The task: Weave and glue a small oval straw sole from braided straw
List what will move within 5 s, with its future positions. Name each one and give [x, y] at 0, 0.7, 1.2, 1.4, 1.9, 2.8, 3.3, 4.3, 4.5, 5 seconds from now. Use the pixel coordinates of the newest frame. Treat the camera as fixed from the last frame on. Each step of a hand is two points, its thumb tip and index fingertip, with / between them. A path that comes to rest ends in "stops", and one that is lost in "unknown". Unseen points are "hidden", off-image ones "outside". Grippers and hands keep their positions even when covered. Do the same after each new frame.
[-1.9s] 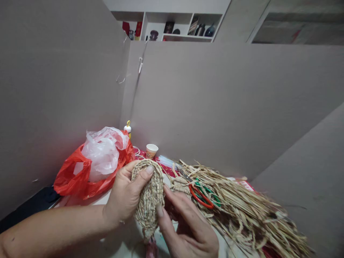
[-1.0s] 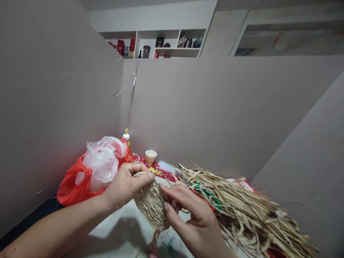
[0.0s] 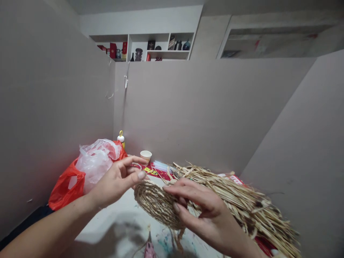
oval braided straw sole: [160, 205] [157, 211] [155, 213] [155, 206] [141, 187] [174, 198] [177, 204] [179, 205] [180, 205] [183, 202]
left hand: [146, 172]/[147, 164] [158, 208]/[158, 181] [154, 206]/[153, 183] [153, 200]/[149, 182] [136, 179]/[128, 170] [152, 189]/[148, 192] [158, 203]/[152, 203] [162, 205]/[155, 208] [157, 188]/[158, 203] [162, 210]/[156, 207]
right hand: [177, 200]/[162, 192] [172, 210]/[164, 204] [172, 209]/[161, 209] [173, 219]/[161, 191] [176, 201]/[168, 212] [179, 190]/[174, 175] [177, 193]/[175, 187] [175, 191]/[173, 194] [177, 192]/[174, 192] [181, 190]/[181, 178]

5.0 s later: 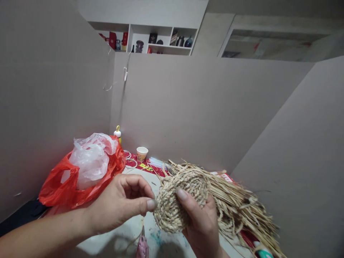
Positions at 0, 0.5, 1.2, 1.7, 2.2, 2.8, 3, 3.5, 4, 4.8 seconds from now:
oval braided straw sole: [180, 199] [180, 202] [184, 192] [161, 183] [137, 175] [146, 186] [147, 187] [146, 189] [146, 191] [151, 194]
left hand: [159, 207]/[153, 204] [160, 207]/[153, 208] [147, 176]/[146, 168] [149, 184]/[151, 178] [137, 162]/[141, 156] [150, 176]/[151, 167] [157, 189]/[154, 171] [154, 189]/[150, 170] [155, 191]/[152, 176] [160, 207]/[162, 180]
right hand: [179, 187]/[179, 175] [177, 190]/[173, 188] [185, 187]/[186, 186] [155, 189]/[155, 180] unknown

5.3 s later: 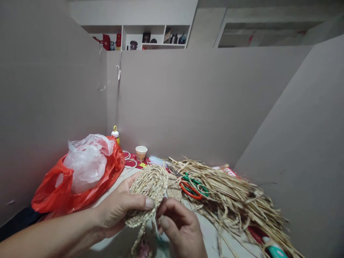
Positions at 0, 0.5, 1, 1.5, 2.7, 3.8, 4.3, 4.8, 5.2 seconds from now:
oval braided straw sole: [147, 195] [147, 195] [145, 197] [147, 201] [138, 211] [137, 212] [137, 212] [137, 214] [135, 207]
left hand: [153, 206]/[157, 181] [155, 201]/[156, 181] [154, 200]/[153, 181] [156, 204]/[156, 179] [156, 196]/[153, 190] [154, 194]/[152, 185] [152, 191]/[151, 180] [152, 191]/[150, 182] [147, 184]/[143, 178]
right hand: [158, 222]/[159, 226] [157, 212]/[157, 220] [154, 211]/[158, 225] [163, 206]/[164, 216] [159, 202]/[160, 203] [169, 207]/[160, 202] [177, 241]/[166, 191] outside/[158, 193] outside/[161, 194]

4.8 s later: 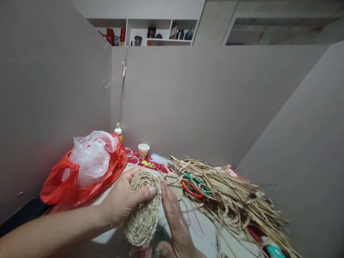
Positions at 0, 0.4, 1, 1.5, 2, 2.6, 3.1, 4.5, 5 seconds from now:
oval braided straw sole: [143, 209] [141, 202] [135, 186] [152, 178] [145, 178] [143, 177] [142, 179] [155, 175] [149, 177]
left hand: [158, 188]/[155, 179] [153, 180]/[148, 175] [140, 166]/[135, 166] [143, 163]/[144, 153] [156, 183]/[153, 187] [154, 182]/[151, 171] [154, 182]/[150, 185] [159, 186]/[159, 184] [160, 188]/[161, 186]
right hand: [156, 251]/[163, 190] outside/[167, 191] [144, 222]/[142, 202] [159, 196]/[155, 203] [164, 193]/[156, 212] [163, 202]/[158, 232] [157, 206]/[145, 224] [171, 190]/[165, 174] [168, 189]/[161, 176]

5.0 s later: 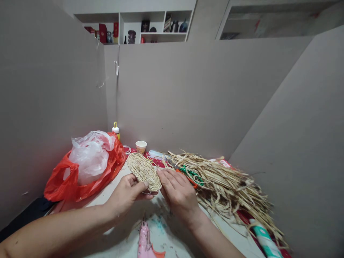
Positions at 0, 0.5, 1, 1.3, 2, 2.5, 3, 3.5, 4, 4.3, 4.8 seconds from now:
oval braided straw sole: [144, 172] [147, 168] [159, 200] [158, 201] [160, 210] [154, 194] [152, 199] [152, 193] [161, 190] [163, 190] [161, 195]
left hand: [154, 181]/[155, 179] [148, 181]/[151, 181] [157, 210]/[159, 212] [164, 209]/[162, 220] [169, 217]/[168, 219] [156, 186]/[155, 192] [151, 183]/[152, 189] [147, 174]/[145, 187] [153, 183]/[143, 200] [154, 186]/[151, 195] [154, 191]/[150, 188]
right hand: [162, 182]/[156, 171] [169, 179]/[163, 164] [157, 183]/[156, 185] [157, 183]/[158, 190] [169, 176]/[153, 175] [159, 183]/[162, 192] [158, 186]/[162, 200] [157, 185]/[155, 193] [162, 184]/[161, 190] [163, 184]/[160, 187] [160, 191]/[158, 190]

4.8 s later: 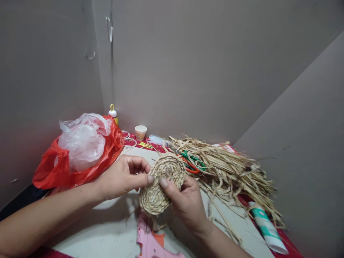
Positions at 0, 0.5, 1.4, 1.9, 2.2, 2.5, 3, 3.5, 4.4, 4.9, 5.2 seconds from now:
oval braided straw sole: [162, 185] [162, 186] [157, 178] [146, 196] [146, 199] [148, 202] [146, 198] [144, 195] [149, 209] [152, 192] [149, 189]
left hand: [155, 181]/[150, 178] [155, 182]/[150, 180] [146, 158]/[143, 164] [149, 172]/[148, 181] [148, 173]/[146, 183] [151, 180]/[149, 189] [147, 174]/[147, 182] [145, 170]/[151, 171] [149, 180]/[174, 174] [153, 173]/[153, 177] [151, 172]/[151, 177]
right hand: [161, 180]/[159, 179] [160, 182]/[158, 181] [167, 169]/[175, 186] [155, 183]/[154, 189] [154, 188]/[153, 182] [159, 178]/[158, 183] [162, 174]/[153, 176] [154, 189]/[148, 179] [149, 195]/[146, 200] [160, 176]/[153, 179] [165, 175]/[162, 177]

